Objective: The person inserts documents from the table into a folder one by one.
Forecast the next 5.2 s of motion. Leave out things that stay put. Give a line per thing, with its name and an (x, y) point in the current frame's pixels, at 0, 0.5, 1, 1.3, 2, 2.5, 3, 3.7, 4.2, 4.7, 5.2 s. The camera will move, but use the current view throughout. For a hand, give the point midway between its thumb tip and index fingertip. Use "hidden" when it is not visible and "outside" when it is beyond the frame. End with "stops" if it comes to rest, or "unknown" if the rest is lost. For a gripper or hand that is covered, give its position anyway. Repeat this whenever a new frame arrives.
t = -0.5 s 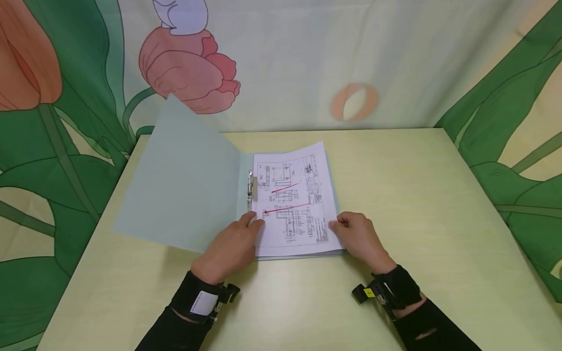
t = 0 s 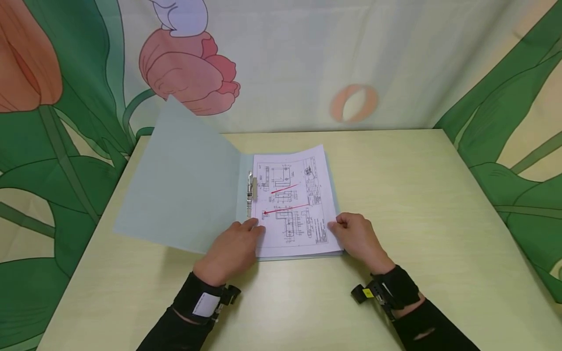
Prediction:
light blue clip folder: (239, 201) (239, 201) (239, 201) (237, 202) (233, 200) (234, 201) (234, 202) (242, 205) (253, 207) stops
technical drawing sheet with red arrows: (293, 203) (293, 206) (302, 215) stops
left hand: (258, 236) (257, 229) (250, 209) (249, 203) (251, 170) (253, 181) (246, 196) (258, 201) (269, 204) stops
right hand: (329, 224) (334, 212) (291, 216) (290, 219) (290, 219) (291, 219) (290, 218) (301, 219) (309, 218) stops

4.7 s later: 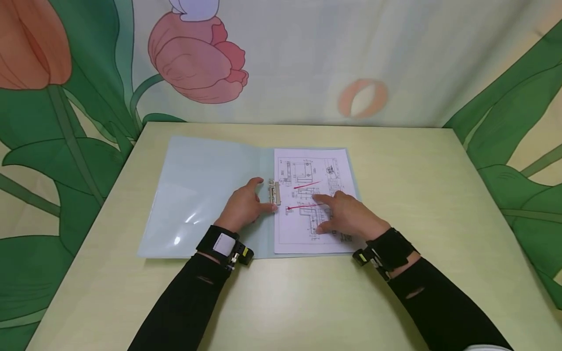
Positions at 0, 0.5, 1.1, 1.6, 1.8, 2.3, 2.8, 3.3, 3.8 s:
light blue clip folder: (258, 200) (259, 201) (258, 198) (262, 199) (262, 199) (262, 199) (293, 192) (287, 191) (303, 188)
left hand: (269, 193) (269, 195) (273, 196) (253, 182) (236, 174) (212, 174) (213, 160) (235, 152) (281, 182)
right hand: (313, 213) (313, 212) (315, 214) (317, 214) (321, 213) (339, 211) (347, 209) (334, 212) unknown

